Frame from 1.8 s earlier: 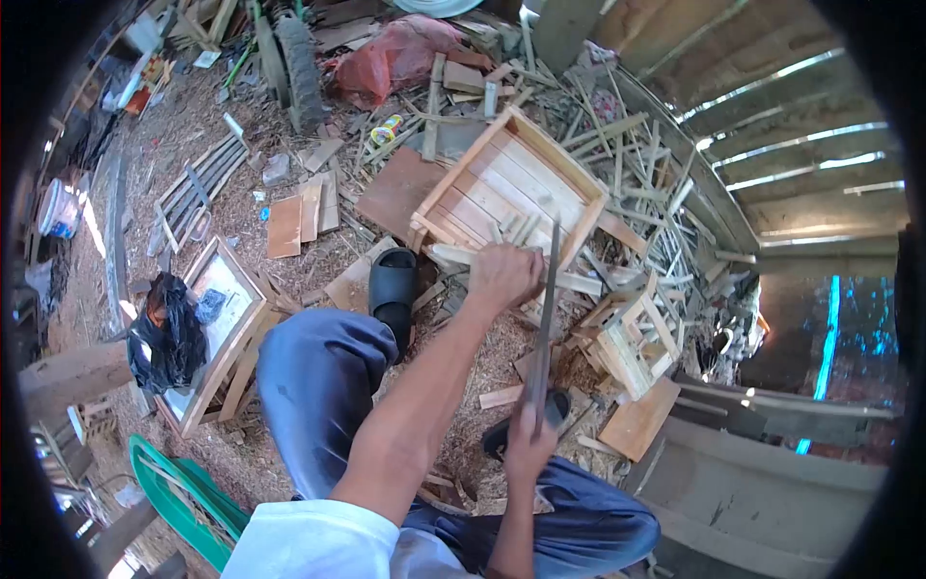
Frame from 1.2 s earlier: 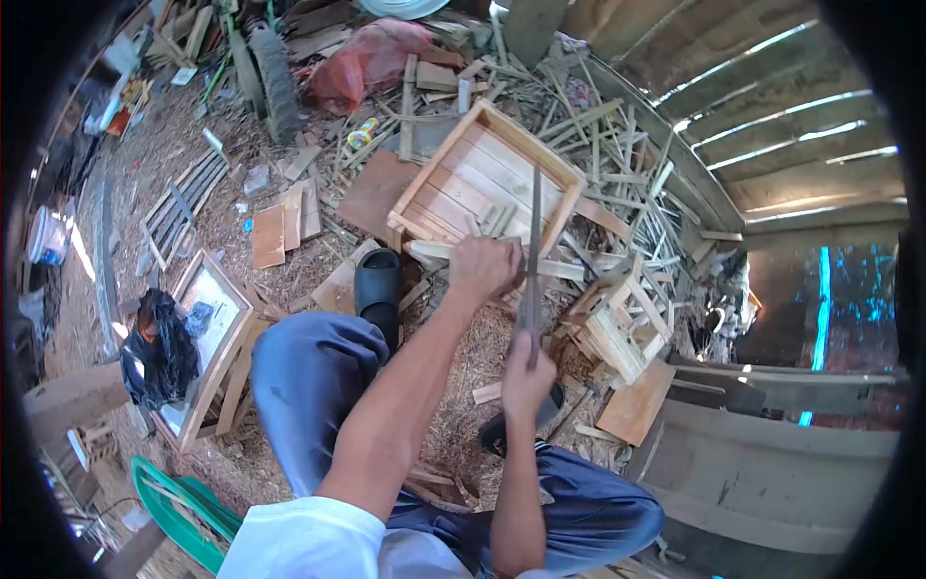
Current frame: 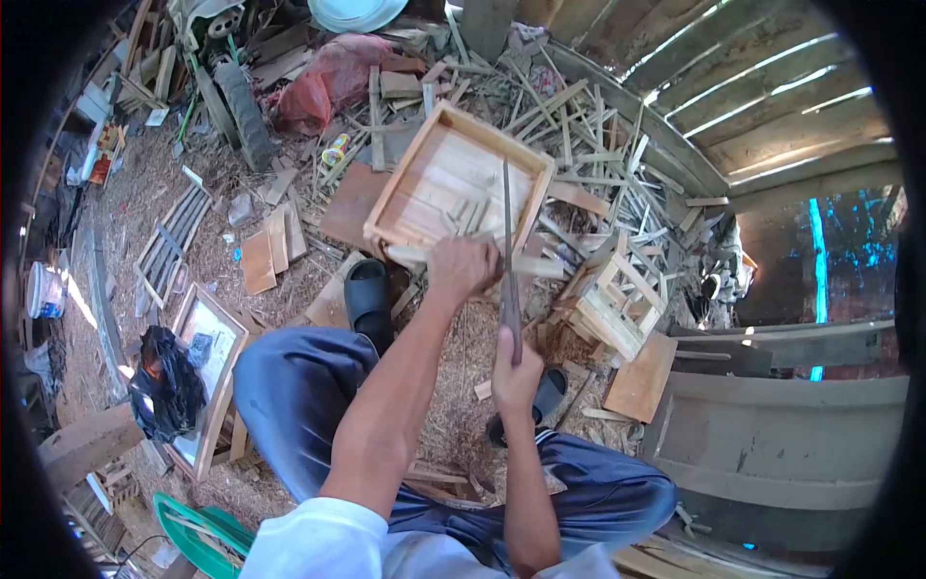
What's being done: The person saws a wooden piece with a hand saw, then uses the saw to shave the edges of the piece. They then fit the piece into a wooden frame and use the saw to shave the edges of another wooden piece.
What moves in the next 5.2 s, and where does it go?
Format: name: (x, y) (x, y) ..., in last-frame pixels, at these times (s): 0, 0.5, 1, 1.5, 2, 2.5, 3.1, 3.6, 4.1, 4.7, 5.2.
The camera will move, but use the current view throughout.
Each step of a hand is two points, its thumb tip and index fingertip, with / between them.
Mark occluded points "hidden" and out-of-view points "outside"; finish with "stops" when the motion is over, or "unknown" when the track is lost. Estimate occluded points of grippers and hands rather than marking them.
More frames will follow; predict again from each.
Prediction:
hand saw: (509, 268) (512, 329) (508, 266) (510, 321) (509, 330) (510, 288) (510, 325) (510, 341) (510, 285) (514, 308) (511, 299)
right hand: (507, 327)/(499, 347) (511, 396)/(496, 418) (506, 338)/(499, 357) (506, 377)/(498, 391) (503, 395)/(496, 412) (505, 343)/(498, 370) (509, 382)/(503, 398) (506, 405)/(496, 421) (506, 351)/(499, 380) (514, 372)/(508, 398) (511, 361)/(512, 390)

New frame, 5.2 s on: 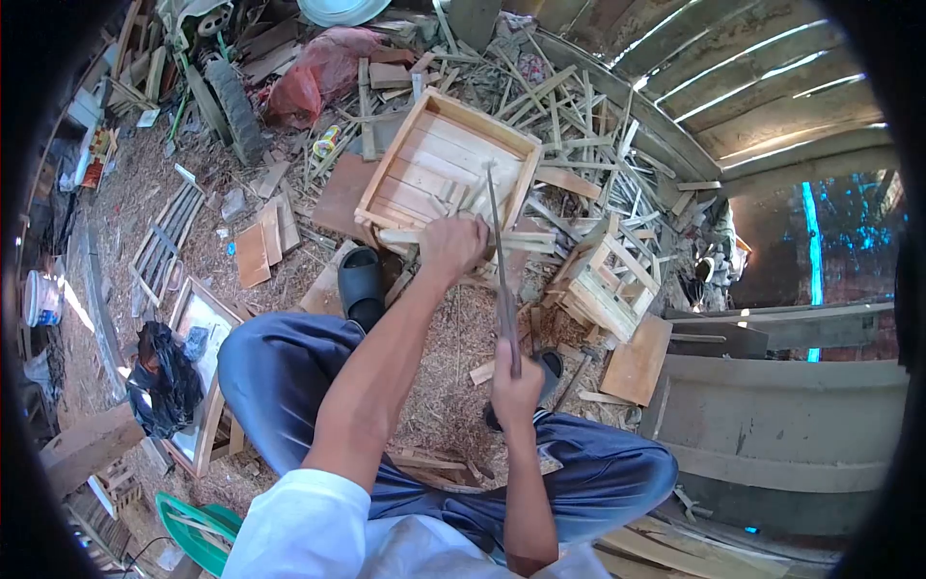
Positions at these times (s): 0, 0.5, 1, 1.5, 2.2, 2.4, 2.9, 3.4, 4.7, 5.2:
hand saw: (502, 278) (505, 316) (544, 308) (635, 244) (637, 169) (635, 147) (601, 155) (639, 149) (605, 186) (596, 168)
long thin wooden strip: (467, 237) (469, 234) (468, 232) (471, 227) (493, 159) (499, 155) (459, 117) (475, 134) (507, 159) (485, 161)
left hand: (483, 215)/(465, 237) (483, 211)/(465, 232) (485, 210)/(467, 230) (494, 226)/(474, 223) (525, 162)/(485, 151) (547, 168)/(509, 144) (507, 123)/(482, 113) (511, 161)/(485, 133) (565, 187)/(536, 172) (545, 173)/(523, 165)
right hand: (504, 340)/(506, 369) (503, 380)/(495, 403) (561, 368)/(557, 382) (622, 260)/(618, 288) (619, 192)/(617, 211) (626, 172)/(605, 188) (565, 185)/(580, 187) (603, 171)/(608, 172) (600, 210)/(618, 214) (582, 205)/(602, 207)

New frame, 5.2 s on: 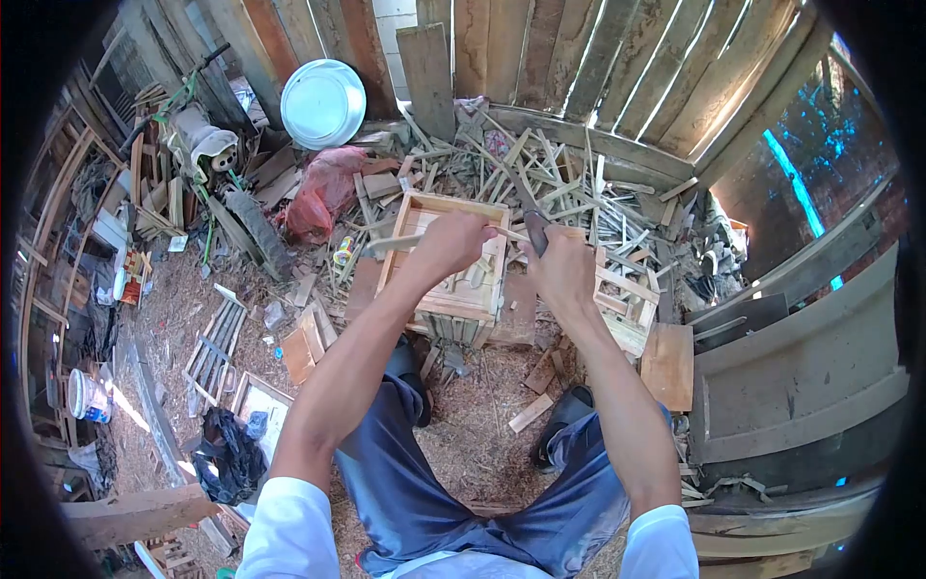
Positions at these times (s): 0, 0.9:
hand saw: (528, 211) (477, 202)
long thin wooden strip: (449, 234) (410, 243)
left hand: (494, 229)/(480, 229) (392, 179)/(409, 197)
right hand: (527, 243)/(545, 238) (486, 234)/(496, 236)

